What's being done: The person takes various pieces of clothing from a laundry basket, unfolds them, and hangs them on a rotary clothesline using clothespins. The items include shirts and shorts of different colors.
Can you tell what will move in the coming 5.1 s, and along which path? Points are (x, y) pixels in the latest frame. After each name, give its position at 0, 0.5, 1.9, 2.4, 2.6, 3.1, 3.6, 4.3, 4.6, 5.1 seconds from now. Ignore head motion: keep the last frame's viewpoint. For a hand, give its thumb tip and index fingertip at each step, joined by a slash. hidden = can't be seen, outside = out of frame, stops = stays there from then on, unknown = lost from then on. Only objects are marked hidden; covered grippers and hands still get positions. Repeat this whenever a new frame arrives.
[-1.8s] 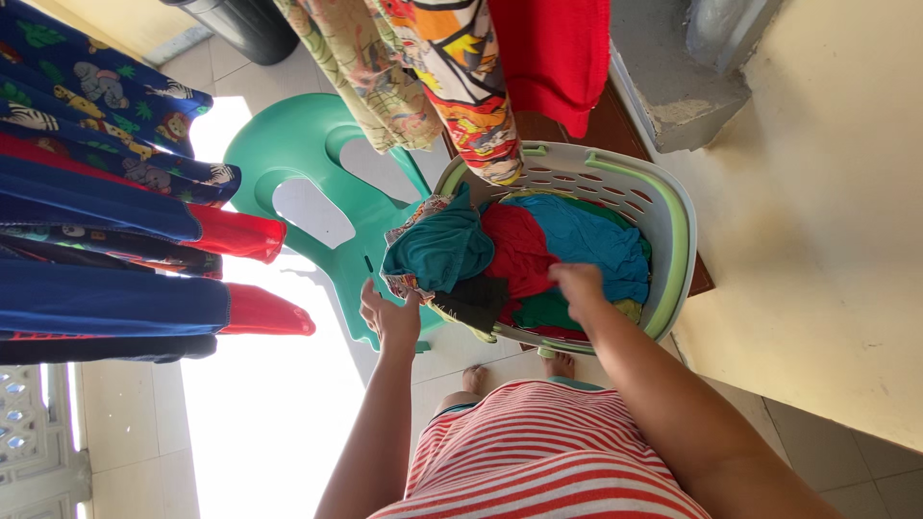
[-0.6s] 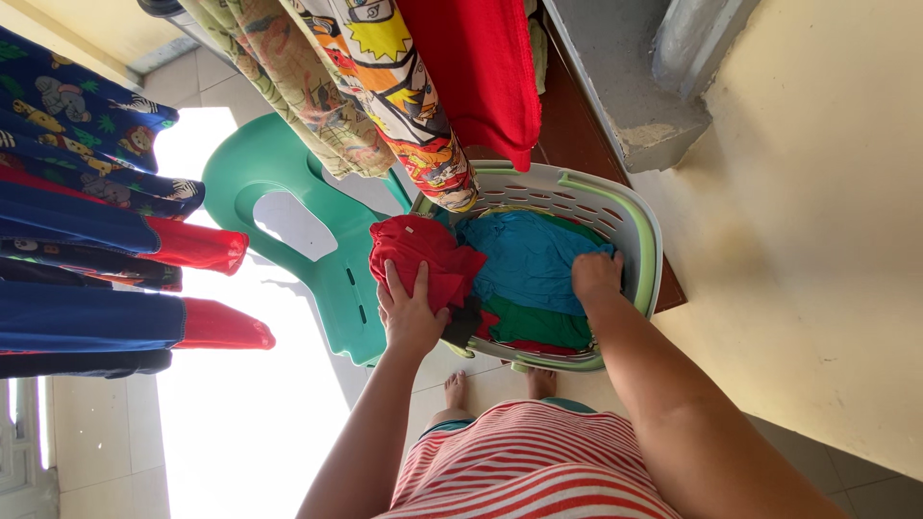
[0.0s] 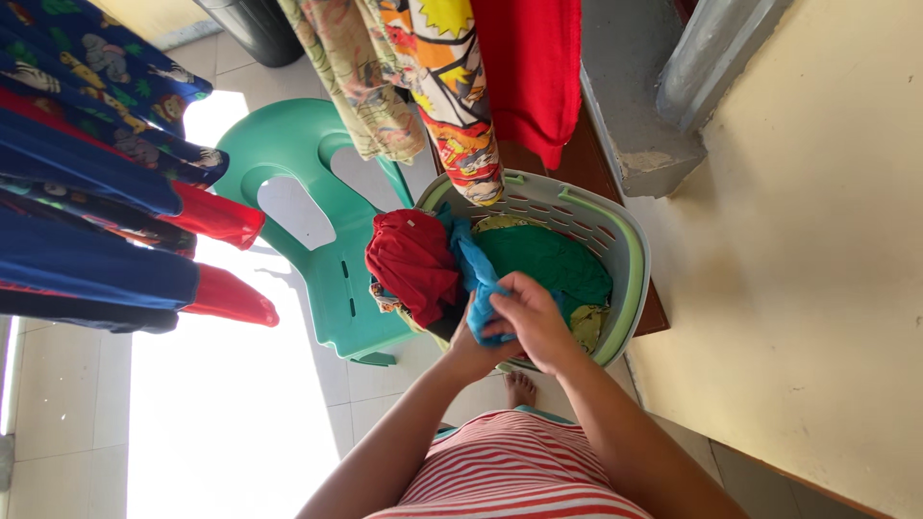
turquoise blue shirt: (483, 288) (370, 440) (338, 485) (340, 477) (345, 484) (326, 516) (283, 506) (302, 482) (330, 463) outside
left hand: (518, 343)/(494, 292) (307, 416)/(349, 405) (286, 491)/(276, 477) (294, 476)/(283, 465) (310, 471)/(283, 463) outside/(270, 515) (341, 488)/(323, 465) (367, 449)/(349, 434) (323, 483)/(336, 459) outside/(285, 479)
right hand: (498, 289)/(496, 288) (404, 377)/(401, 374) (354, 485)/(351, 453) (382, 491)/(366, 456) (357, 459)/(341, 458) (331, 455)/(330, 431) (265, 502)/(292, 495) (213, 514)/(213, 507) (282, 439)/(288, 407) (324, 486)/(325, 483)

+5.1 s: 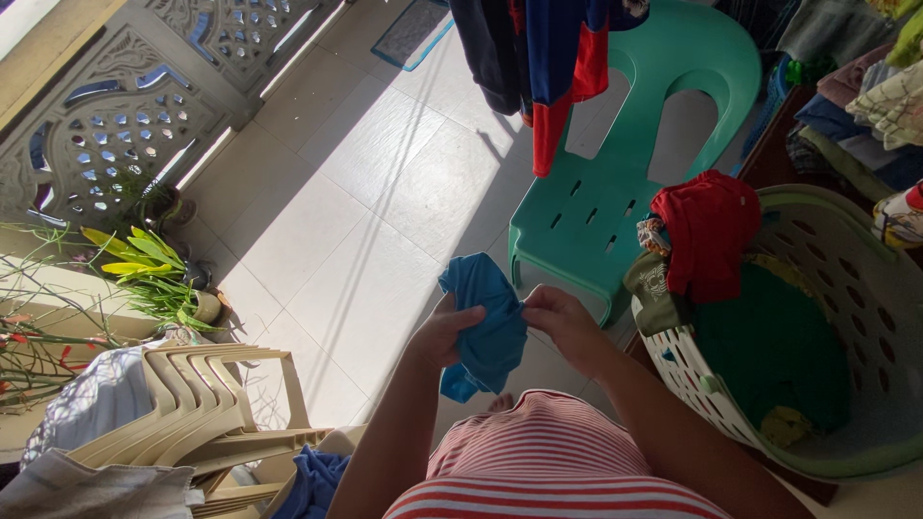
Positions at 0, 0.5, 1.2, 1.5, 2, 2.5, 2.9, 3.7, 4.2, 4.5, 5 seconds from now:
turquoise blue shirt: (486, 321) (494, 308) (527, 344) (515, 343) (481, 304) (486, 303) (508, 281) (507, 317) (510, 343) (525, 300) (534, 259)
left hand: (482, 306)/(493, 284) (495, 295)/(494, 281) (499, 325)/(525, 321) (485, 307)/(524, 314) (450, 295)/(478, 288) (446, 295)/(462, 285) (421, 286)/(435, 289) (421, 312)/(405, 283) (435, 337)/(433, 319) (434, 329)/(443, 325) (446, 287)/(450, 282)
right hand: (522, 313)/(521, 312) (518, 310)/(525, 307) (546, 275)/(542, 280) (530, 298)/(518, 292) (519, 310)/(523, 303) (526, 271)/(531, 273) (536, 272)/(559, 223) (593, 284)/(575, 270) (603, 327)/(581, 299) (611, 298)/(601, 260) (614, 256)/(614, 207)

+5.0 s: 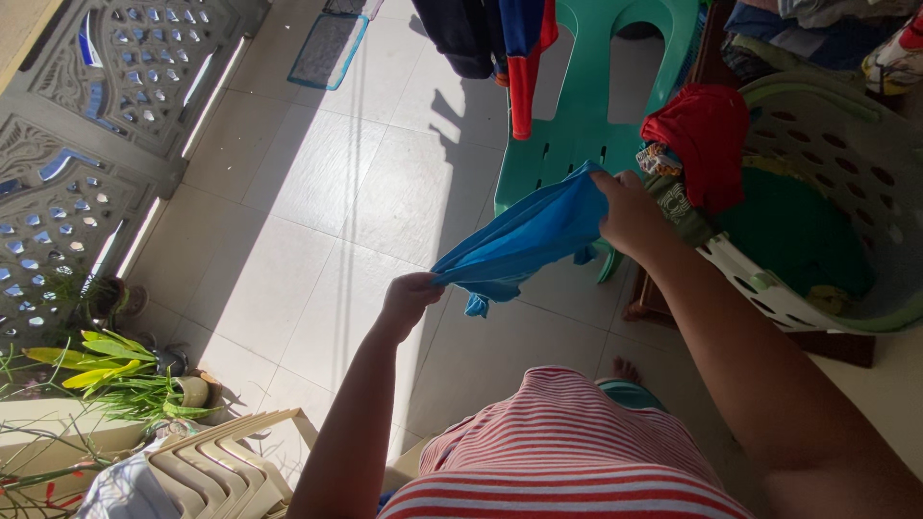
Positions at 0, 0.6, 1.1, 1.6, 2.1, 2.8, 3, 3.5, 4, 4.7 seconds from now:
turquoise blue shirt: (525, 241) (524, 236) (499, 257) (497, 266) (471, 213) (560, 8) outside outside outside outside
left hand: (442, 286)/(446, 280) (434, 287)/(444, 271) (399, 288)/(411, 284) (388, 299)/(386, 298) (314, 265)/(304, 240) outside outside outside outside outside
right hand: (605, 221)/(596, 170) (582, 219)/(575, 167) (579, 217)/(564, 193) (565, 207)/(579, 186) (564, 111)/(557, 90) outside outside unknown

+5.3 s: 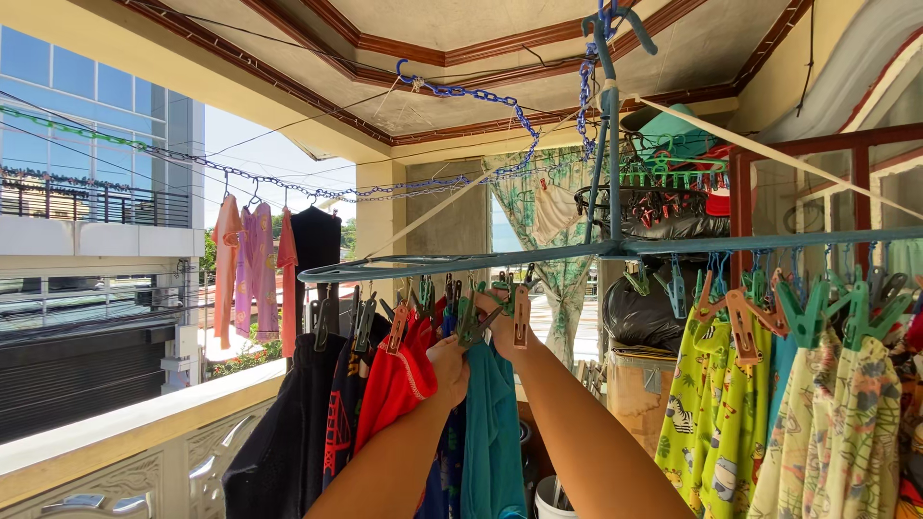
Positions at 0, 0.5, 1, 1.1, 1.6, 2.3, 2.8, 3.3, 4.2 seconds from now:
turquoise blue shirt: (490, 432) (499, 428) (516, 454) (511, 463) (442, 462) (442, 462) (442, 462) (442, 462) hidden
dark green clothespin: (485, 320) (495, 322) (477, 342) (477, 342) hidden hidden hidden hidden hidden
left hand: (450, 338)/(453, 332) (478, 336)/(481, 337) (488, 365)/(487, 380) (496, 396)/(489, 408) outside outside outside outside outside
right hand: (485, 299)/(480, 295) (516, 292)/(494, 295) (485, 351)/(481, 357) (485, 371)/(493, 364) outside outside outside outside outside

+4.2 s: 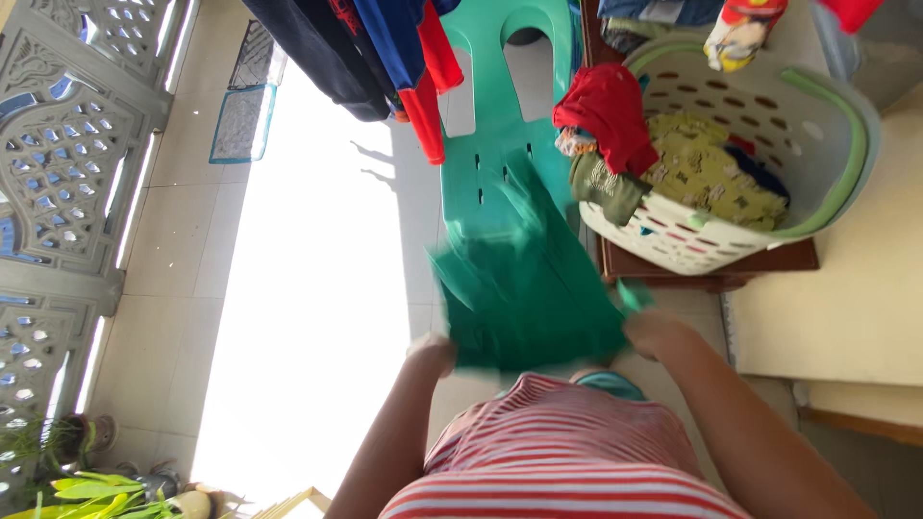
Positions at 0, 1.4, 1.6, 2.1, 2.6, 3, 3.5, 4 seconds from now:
green shirt: (526, 288) (465, 328) (473, 328) (514, 307) (508, 328) (504, 307) (513, 333) (516, 319)
left hand: (454, 340)/(455, 336) (459, 273)/(474, 287) (459, 275)/(476, 289) (480, 329)/(485, 306) (476, 319)/(469, 292) (479, 310)/(468, 286) (491, 312)/(488, 281) (479, 309)/(505, 282)
right hand: (631, 312)/(625, 311) (486, 338)/(490, 308) (492, 331)/(491, 309) (528, 280)/(523, 285) (533, 295)/(523, 282) (529, 300)/(522, 287) (522, 316)/(514, 301) (525, 292)/(516, 277)

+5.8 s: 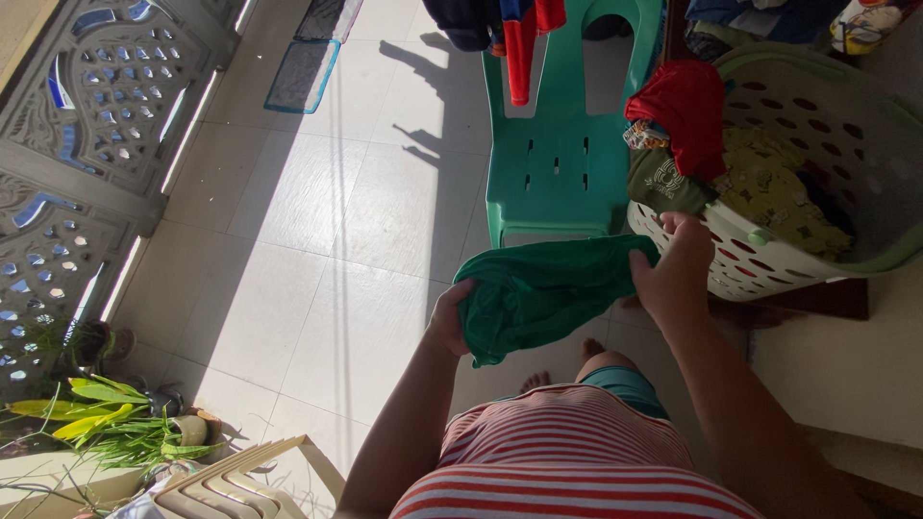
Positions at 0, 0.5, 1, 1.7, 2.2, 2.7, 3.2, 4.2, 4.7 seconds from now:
green shirt: (545, 293) (507, 303) (511, 304) (494, 302) (529, 261) (507, 301) (532, 205) (553, 275) (546, 286)
left hand: (473, 277)/(512, 276) (497, 302)/(508, 280) (480, 287)/(517, 281) (484, 274)/(514, 272) (458, 261)/(482, 257) (431, 275)/(431, 280) (418, 261)/(417, 240) (449, 293)/(453, 289) (438, 294)/(445, 292)
right hand: (621, 248)/(646, 220) (545, 279)/(533, 276) (559, 277)/(548, 275) (523, 289)/(526, 284) (541, 285)/(565, 253) (591, 260)/(597, 251) (645, 243)/(647, 206) (637, 284)/(647, 244) (638, 234)/(639, 230)

